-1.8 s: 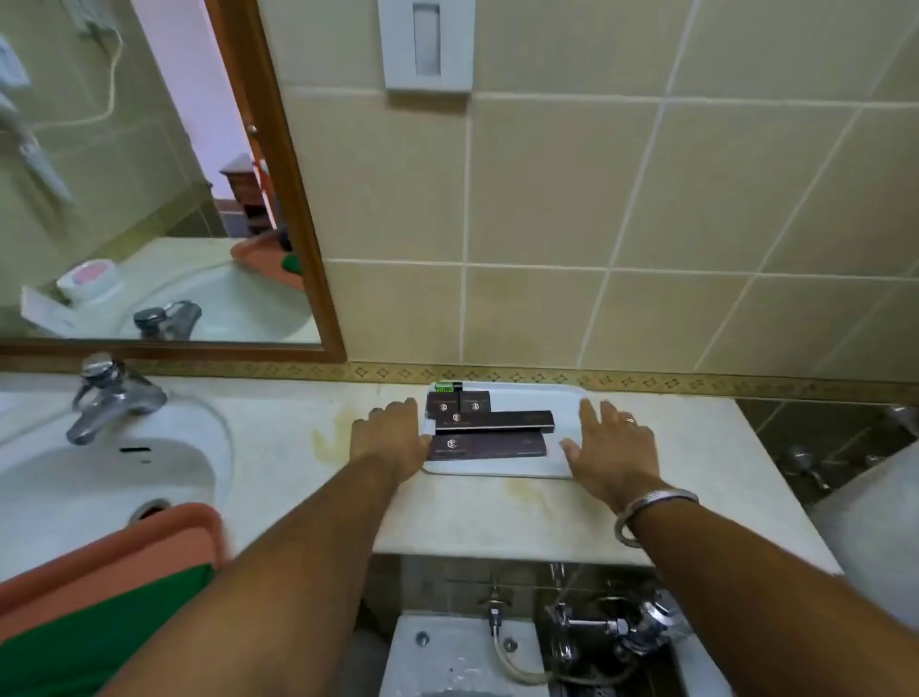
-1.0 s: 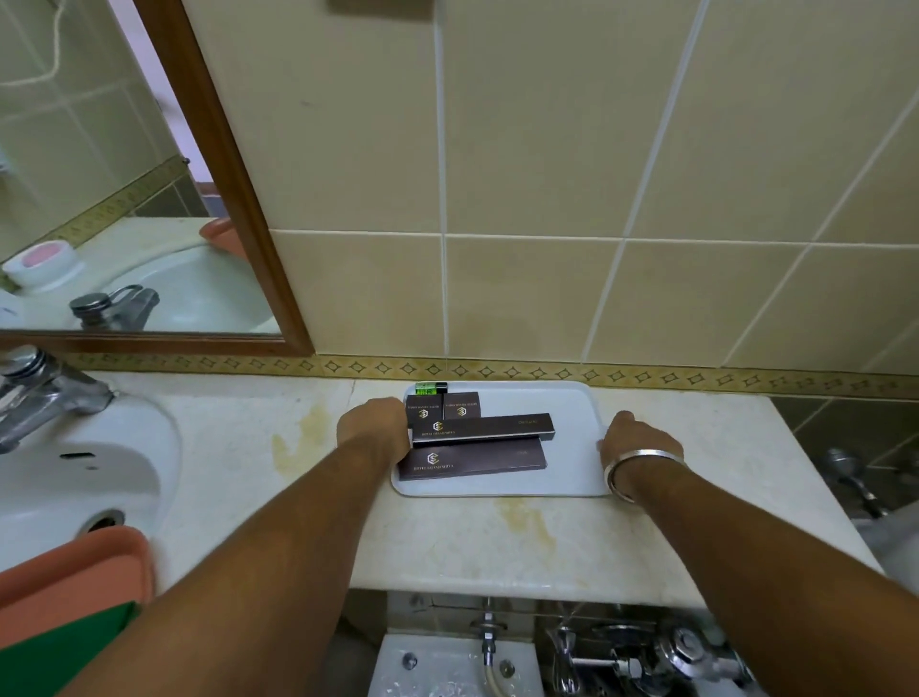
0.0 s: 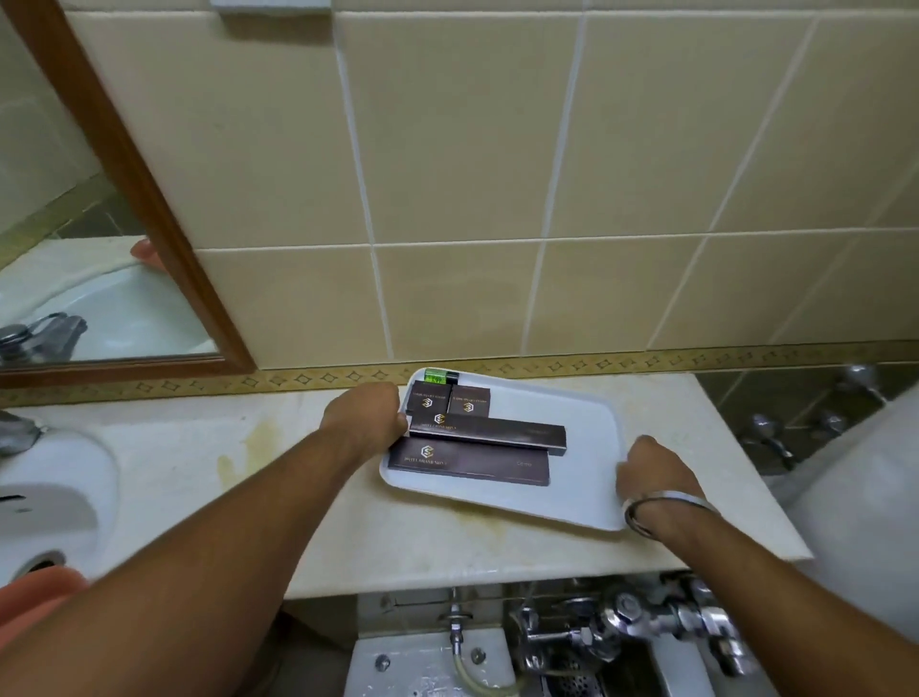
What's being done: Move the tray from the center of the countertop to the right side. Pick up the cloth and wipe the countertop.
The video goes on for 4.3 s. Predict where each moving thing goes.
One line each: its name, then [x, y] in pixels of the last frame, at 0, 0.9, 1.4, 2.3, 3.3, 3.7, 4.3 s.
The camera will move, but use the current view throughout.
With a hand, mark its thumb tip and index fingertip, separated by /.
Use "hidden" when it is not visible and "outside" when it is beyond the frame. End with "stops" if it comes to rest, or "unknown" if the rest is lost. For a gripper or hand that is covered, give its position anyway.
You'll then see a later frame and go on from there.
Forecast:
white tray with toiletry boxes: [505, 448] [748, 487] [801, 472] stops
green cloth: outside outside outside [150, 669] [562, 467] [588, 483] [566, 457]
left hand: [397, 409]/[388, 413] [697, 384]/[697, 387] [646, 474]/[639, 404] outside [461, 374]/[450, 343] [410, 499]/[353, 445] [404, 501]/[350, 448]
right hand: [627, 462]/[632, 463] [830, 586]/[820, 587] [734, 519]/[759, 447] outside/[35, 677] [598, 498]/[625, 508] [565, 485]/[575, 434] [549, 459]/[520, 420]

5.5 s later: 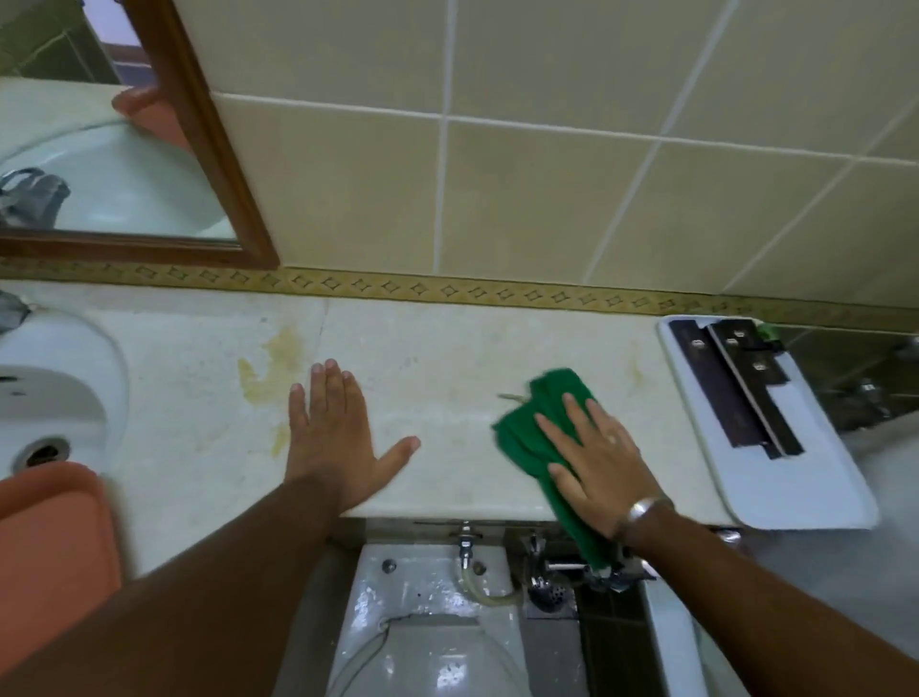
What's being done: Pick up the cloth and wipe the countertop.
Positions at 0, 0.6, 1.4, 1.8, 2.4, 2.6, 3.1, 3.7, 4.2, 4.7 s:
green cloth: [557, 453] [673, 407] [685, 392] [677, 451] [698, 409] [648, 419] [592, 390] [357, 330] [368, 330] [366, 323]
left hand: [415, 435]/[351, 367] [547, 426]/[518, 350] [559, 439]/[527, 362] [564, 427]/[533, 350] [572, 424]/[542, 346] [581, 429]/[552, 355] [383, 368]/[344, 310] [267, 311]/[271, 273] [261, 309]/[267, 274] [235, 279]/[242, 248]
right hand: [554, 465]/[544, 414] [650, 401]/[667, 361] [666, 372]/[679, 335] [661, 458]/[662, 407] [675, 389]/[679, 350] [616, 409]/[623, 365] [555, 374]/[572, 330] [331, 334]/[310, 296] [343, 330]/[323, 296] [345, 331]/[318, 291]

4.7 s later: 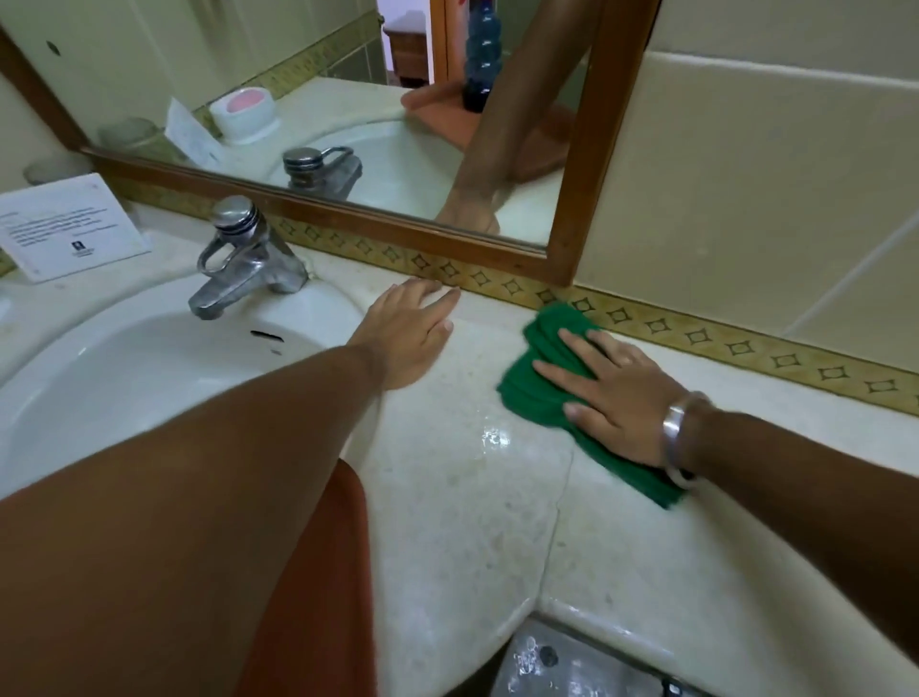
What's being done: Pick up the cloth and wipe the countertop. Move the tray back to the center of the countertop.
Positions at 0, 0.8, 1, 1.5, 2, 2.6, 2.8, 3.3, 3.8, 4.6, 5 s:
green cloth: [586, 395] [580, 573] [593, 408] [552, 429] [542, 428] [512, 423] [627, 503] [595, 561] [631, 518] [452, 403] [452, 380]
left hand: [447, 317]/[454, 287] [427, 336]/[438, 307] [431, 325]/[441, 299] [438, 362]/[448, 333] [424, 330]/[434, 301] [426, 328]/[435, 292] [400, 331]/[408, 299] [532, 418]/[521, 395] [679, 562]/[662, 531] [474, 476]/[470, 406] [819, 559]/[815, 440]
right hand: [561, 398]/[535, 348] [574, 583]/[524, 540] [553, 394]/[543, 347] [520, 417]/[502, 373] [493, 420]/[475, 370] [469, 436]/[458, 380] [620, 524]/[576, 491] [628, 621]/[607, 530] [818, 560]/[845, 561] [579, 459]/[596, 416] outside

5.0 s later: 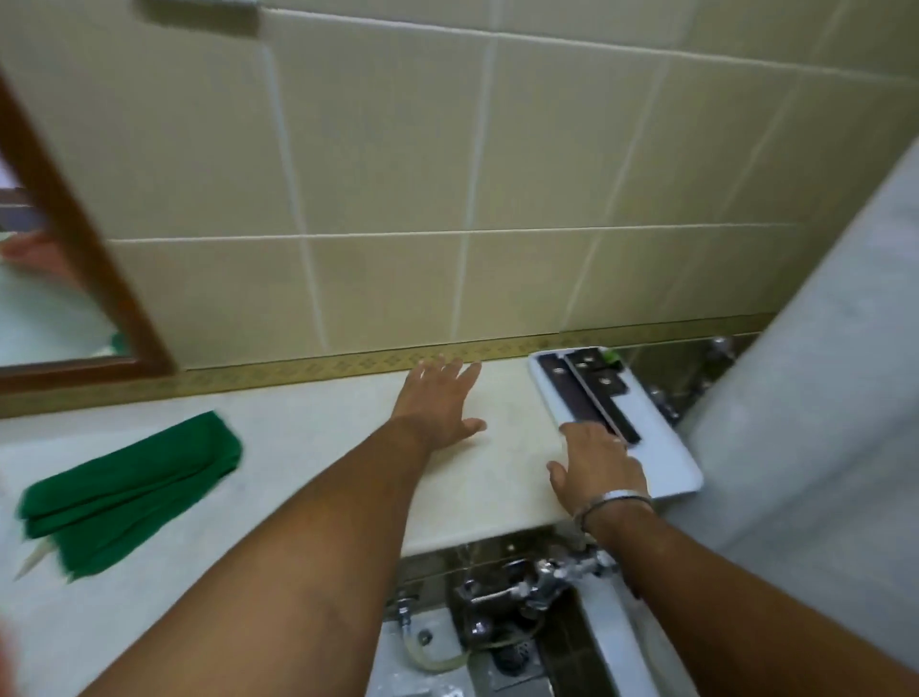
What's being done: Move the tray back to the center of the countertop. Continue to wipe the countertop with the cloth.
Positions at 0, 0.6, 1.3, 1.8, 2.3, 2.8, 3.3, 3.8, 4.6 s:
white tray with toiletry boxes: [617, 418] [720, 433] [720, 463] [551, 393] [527, 397] [513, 389] stops
green cloth: [129, 489] [129, 489] [129, 489] [129, 489] [129, 489] [354, 418] [299, 400] [725, 417] [732, 393]
left hand: [485, 420]/[474, 361] [638, 354]/[620, 351] [619, 427]/[622, 444] [457, 426]/[465, 430] [428, 417]/[420, 434] [336, 402]/[318, 384] [250, 370]/[250, 360] [641, 335]/[632, 321] [652, 433]/[610, 390]
right hand: [549, 460]/[563, 429] [754, 499]/[743, 516] [808, 521]/[826, 542] [634, 405]/[646, 410] [603, 391]/[597, 389] [389, 390]/[364, 350] [359, 380]/[352, 381] [744, 441]/[741, 455] [675, 391]/[679, 362]

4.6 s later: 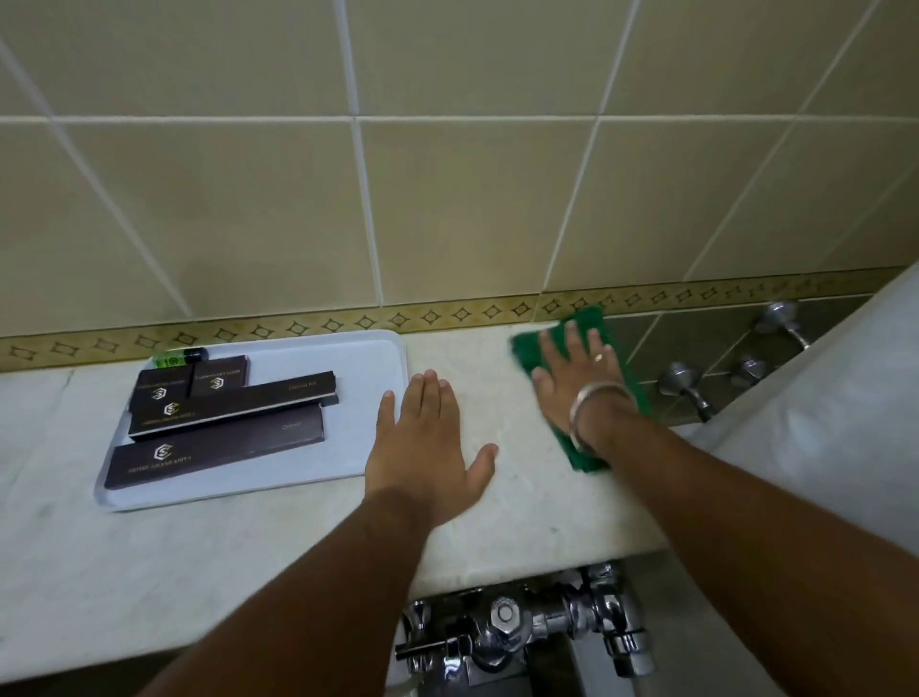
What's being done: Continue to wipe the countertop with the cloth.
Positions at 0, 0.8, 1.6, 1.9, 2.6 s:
green cloth: [574, 381] [555, 423] [573, 469] [565, 384] [520, 498]
left hand: [489, 442]/[444, 380] [414, 462]/[378, 395] [391, 475]/[355, 409] [396, 457]/[361, 387] [514, 485]/[522, 426]
right hand: [536, 369]/[545, 328] [530, 433]/[492, 394] [543, 487]/[503, 444] [514, 378]/[509, 343] [562, 501]/[579, 478]

